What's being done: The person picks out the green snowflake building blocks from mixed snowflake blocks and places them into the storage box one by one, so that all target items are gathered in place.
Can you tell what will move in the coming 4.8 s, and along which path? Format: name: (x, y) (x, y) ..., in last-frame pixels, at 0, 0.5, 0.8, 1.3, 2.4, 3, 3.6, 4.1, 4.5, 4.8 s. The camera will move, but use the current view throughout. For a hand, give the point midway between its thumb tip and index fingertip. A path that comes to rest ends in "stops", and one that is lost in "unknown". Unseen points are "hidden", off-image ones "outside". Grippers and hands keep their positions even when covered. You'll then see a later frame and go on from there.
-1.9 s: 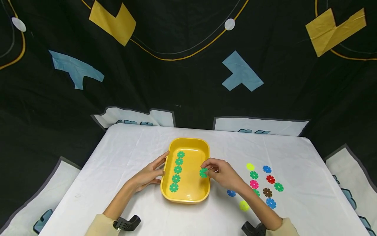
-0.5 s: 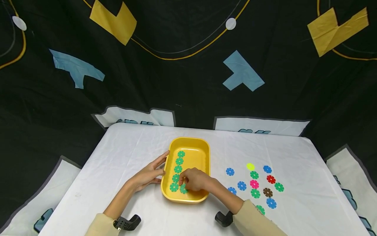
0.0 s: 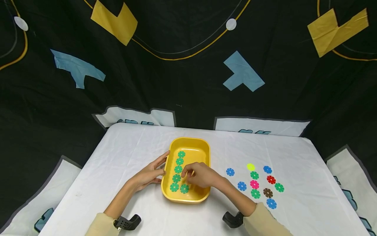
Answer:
green snowflake block: (280, 187) (280, 187) (280, 187) (280, 187) (279, 185) (245, 170) (200, 165) (189, 175) (187, 177) (187, 178)
right hand: (183, 179) (221, 172) (251, 174) (273, 184) (273, 182) (239, 167) (196, 163) (184, 172) (182, 175) (182, 175)

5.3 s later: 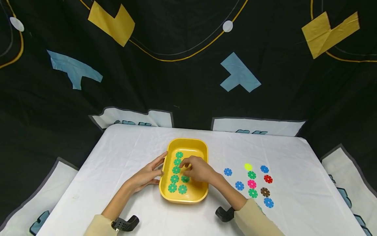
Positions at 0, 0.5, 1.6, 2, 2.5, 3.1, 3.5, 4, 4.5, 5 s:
green snowflake block: (252, 175) (252, 175) (252, 175) (252, 175) (251, 175) (237, 167) (214, 163) (193, 163) (186, 167) (186, 169)
right hand: (178, 171) (205, 167) (248, 175) (247, 175) (247, 174) (232, 165) (210, 161) (189, 161) (183, 163) (182, 165)

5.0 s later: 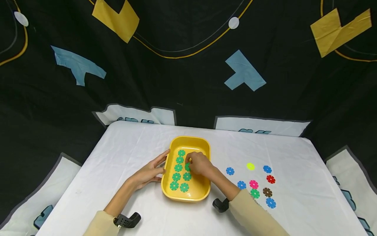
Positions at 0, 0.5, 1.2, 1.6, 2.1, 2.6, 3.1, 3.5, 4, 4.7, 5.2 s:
green snowflake block: (255, 193) (255, 193) (255, 193) (255, 193) (255, 193) (255, 193) (255, 193) (255, 193) (248, 187) (207, 155) (192, 158)
right hand: (184, 164) (182, 162) (212, 161) (242, 172) (251, 196) (251, 196) (252, 194) (252, 194) (244, 184) (202, 154) (188, 155)

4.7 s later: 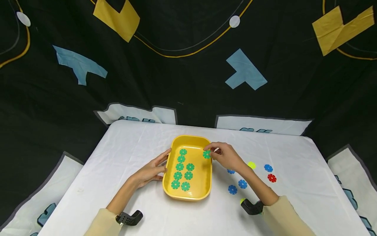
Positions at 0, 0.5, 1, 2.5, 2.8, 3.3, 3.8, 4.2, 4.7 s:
green snowflake block: (207, 154) (193, 157) (191, 158) stops
green snowflake block: (260, 209) (260, 209) (260, 209) (260, 209) (260, 209) (260, 209) (261, 209) (259, 206) (239, 178)
right hand: (203, 153) (189, 154) (186, 155) (241, 173) (251, 197) (250, 206) (251, 207) (250, 205) (232, 176)

